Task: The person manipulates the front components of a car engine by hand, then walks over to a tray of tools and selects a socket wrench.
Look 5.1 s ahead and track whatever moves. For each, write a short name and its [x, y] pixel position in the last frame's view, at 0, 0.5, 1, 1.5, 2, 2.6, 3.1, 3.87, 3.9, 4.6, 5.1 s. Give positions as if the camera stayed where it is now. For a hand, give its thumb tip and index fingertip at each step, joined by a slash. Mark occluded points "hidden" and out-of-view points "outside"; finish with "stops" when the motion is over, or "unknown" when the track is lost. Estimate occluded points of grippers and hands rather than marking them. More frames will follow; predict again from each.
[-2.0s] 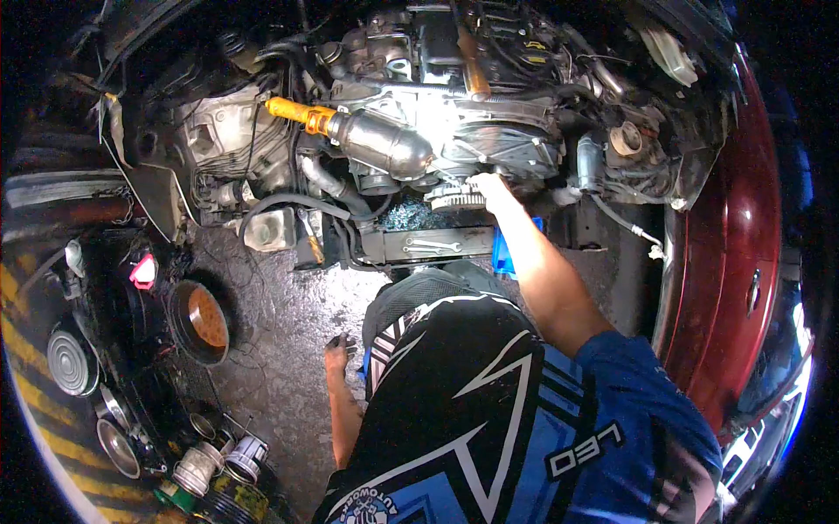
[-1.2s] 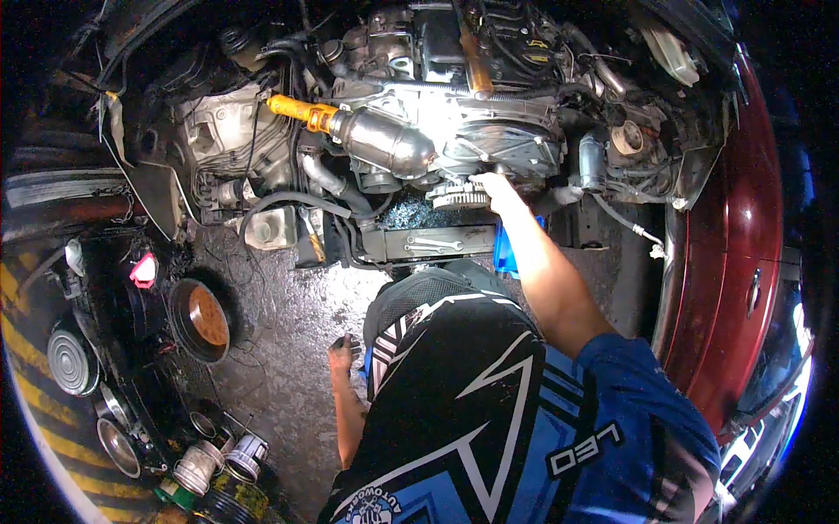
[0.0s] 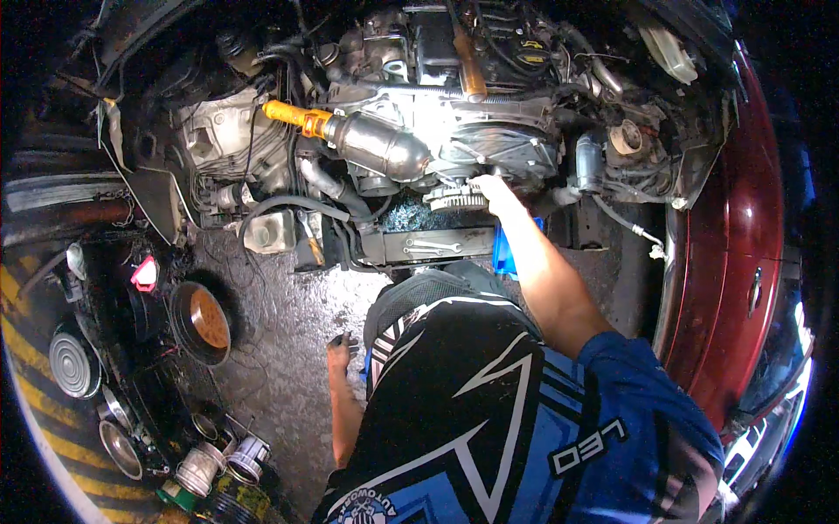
left hand: [348, 330]/[350, 334] [343, 329]/[345, 333] [347, 335]/[348, 338] [344, 336]/[343, 341] [337, 309]/[338, 315] [340, 324]/[340, 330] [347, 328]/[350, 334] stops
right hand: [468, 178]/[466, 183] [464, 180]/[462, 185] [475, 181]/[469, 183] [472, 188]/[467, 189] [466, 187]/[464, 189] [459, 183]/[457, 188] [467, 185]/[466, 189] [467, 184]/[464, 187] [466, 184]/[463, 187] [466, 185]/[465, 192] [486, 183]/[484, 187]

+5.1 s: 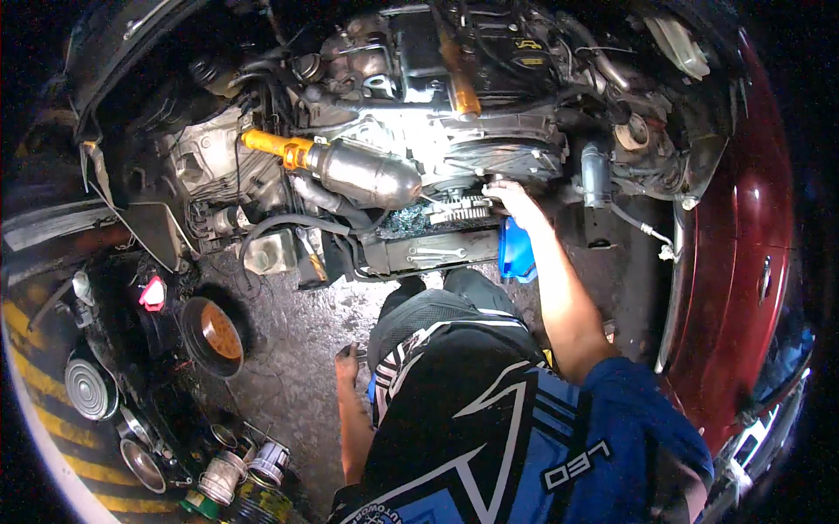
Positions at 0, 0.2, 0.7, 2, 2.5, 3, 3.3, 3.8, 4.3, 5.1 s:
left hand: [356, 342]/[358, 344] [356, 346]/[349, 349] [320, 363]/[323, 370] [428, 195]/[414, 193] [428, 196]/[415, 199] [427, 200]/[418, 200] [409, 194]/[406, 199] [443, 198]/[436, 206] [427, 197]/[423, 199] [428, 195]/[424, 200]
right hand: [486, 190]/[485, 192] [503, 198]/[502, 201] [460, 257]/[463, 258] [477, 189]/[469, 189] [468, 194]/[448, 202] [464, 190]/[449, 198] [471, 189]/[455, 199] [488, 194]/[471, 201] [482, 194]/[466, 201] [522, 221]/[508, 222]

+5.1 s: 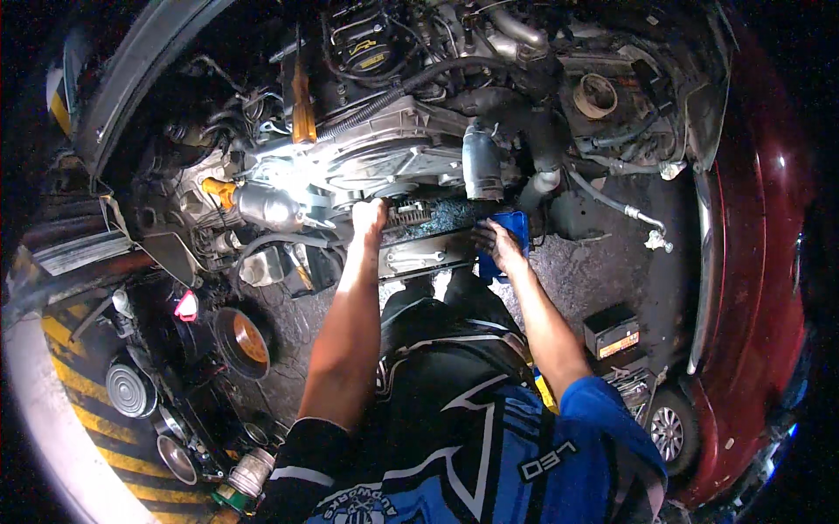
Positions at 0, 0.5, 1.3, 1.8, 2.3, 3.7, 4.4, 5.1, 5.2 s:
finned metal fan clutch: [405, 215] [402, 216] [415, 214] [409, 214] [427, 208] [416, 210] [402, 216] [414, 209] [415, 209]
left hand: [382, 206]/[380, 211] [385, 206]/[384, 209] [388, 200]/[386, 208] [383, 200]/[381, 208] [401, 192]/[399, 195] [397, 205]/[390, 208] [373, 206]/[372, 209] [390, 197]/[386, 204] [390, 196]/[388, 205]
right hand: [490, 220]/[478, 222] [469, 222]/[465, 224] [433, 230]/[440, 202] [428, 230]/[432, 207] [438, 221]/[449, 189] [466, 228]/[465, 217] [435, 234]/[437, 214] [423, 223]/[437, 192] [424, 224]/[438, 193]

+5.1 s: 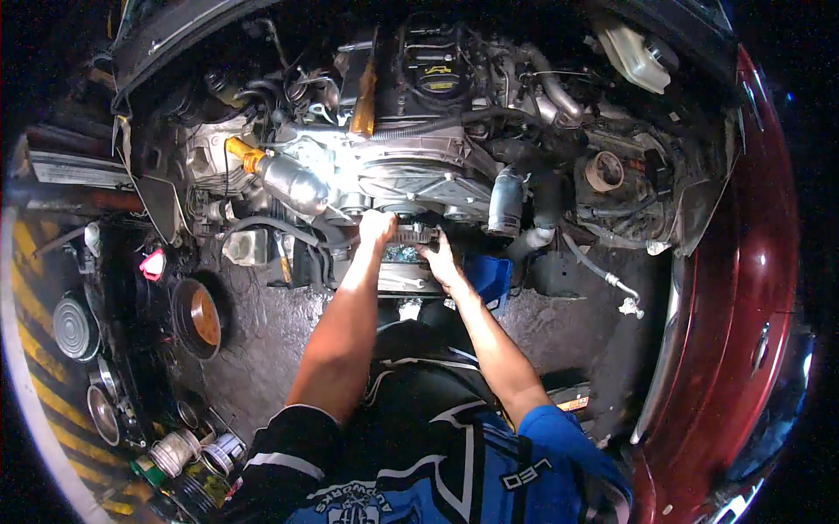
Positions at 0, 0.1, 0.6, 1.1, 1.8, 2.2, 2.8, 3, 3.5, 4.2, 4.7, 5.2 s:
finned metal fan clutch: [412, 234] [412, 235] [411, 235] [411, 239] [405, 235] [417, 233] [406, 236] [382, 237] [394, 237] [394, 237] [394, 237] [415, 243]
left hand: [393, 217]/[387, 223] [393, 216]/[388, 224] [392, 219]/[387, 225] [394, 222]/[391, 225] [391, 220]/[386, 222] [401, 220]/[402, 218] [395, 222]/[395, 221] [374, 222]/[365, 218] [365, 276]/[357, 276] [419, 288]/[414, 284] [363, 242]/[372, 242] [397, 228]/[405, 224]
right hand: [418, 249]/[437, 225] [419, 250]/[438, 226] [419, 249]/[435, 227] [418, 249]/[438, 228] [415, 245]/[426, 216] [429, 243]/[440, 217] [416, 245]/[426, 225] [399, 243]/[408, 220] [443, 254]/[450, 235] [472, 315]/[476, 309] [446, 247]/[454, 243] [443, 238]/[445, 240]

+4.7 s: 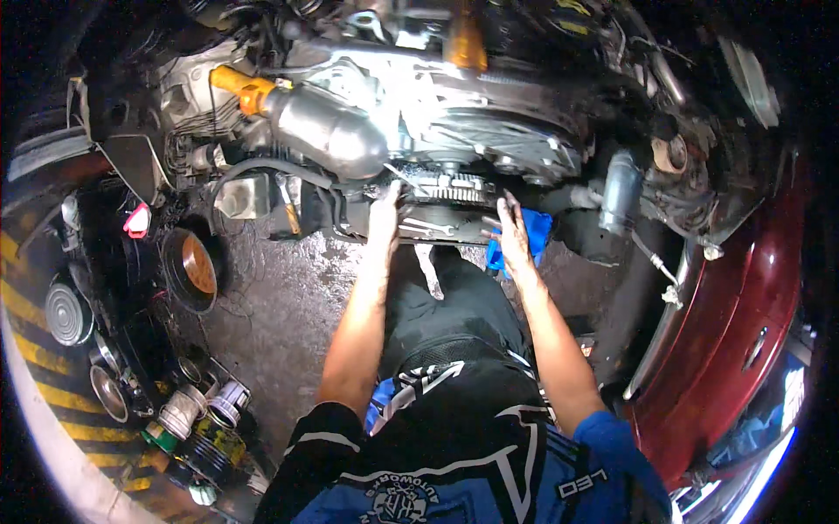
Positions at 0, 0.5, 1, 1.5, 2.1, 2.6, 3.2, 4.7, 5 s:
finned metal fan clutch: [446, 187] [467, 194] [480, 195] [473, 195] [457, 194] stops
left hand: [396, 185]/[406, 184] [430, 165]/[440, 160] [433, 150]/[441, 146] [429, 164]/[438, 161] [431, 175]/[439, 173] [438, 176]/[443, 178] [423, 172]/[433, 175] [430, 175]/[438, 178] [431, 179]/[440, 182]
right hand: [503, 201]/[505, 193] [504, 192]/[498, 190] [501, 191]/[493, 191] [503, 198]/[499, 196] [500, 200]/[492, 199] stops

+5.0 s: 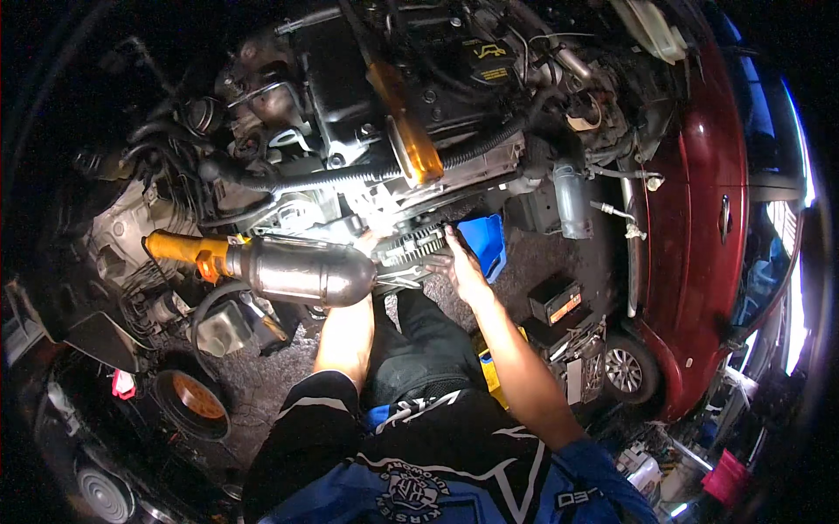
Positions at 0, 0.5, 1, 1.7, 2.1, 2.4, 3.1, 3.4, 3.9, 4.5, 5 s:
finned metal fan clutch: [412, 245] [421, 233] [408, 214] [401, 219] [401, 221] [389, 223] [399, 237] [399, 237] [397, 237] [400, 239] [405, 236]
left hand: [379, 236]/[388, 234] [392, 222]/[396, 217] [373, 208]/[381, 203] [372, 207]/[379, 207] [372, 210]/[376, 210] [361, 214]/[366, 215] [374, 217]/[382, 216] [375, 221]/[383, 219] [376, 221]/[382, 219] stops
right hand: [450, 231]/[438, 232] [460, 229]/[450, 228] [482, 313]/[483, 306] [473, 328]/[478, 319] [460, 316]/[462, 305] [424, 281]/[442, 239] [417, 275]/[435, 225] stops

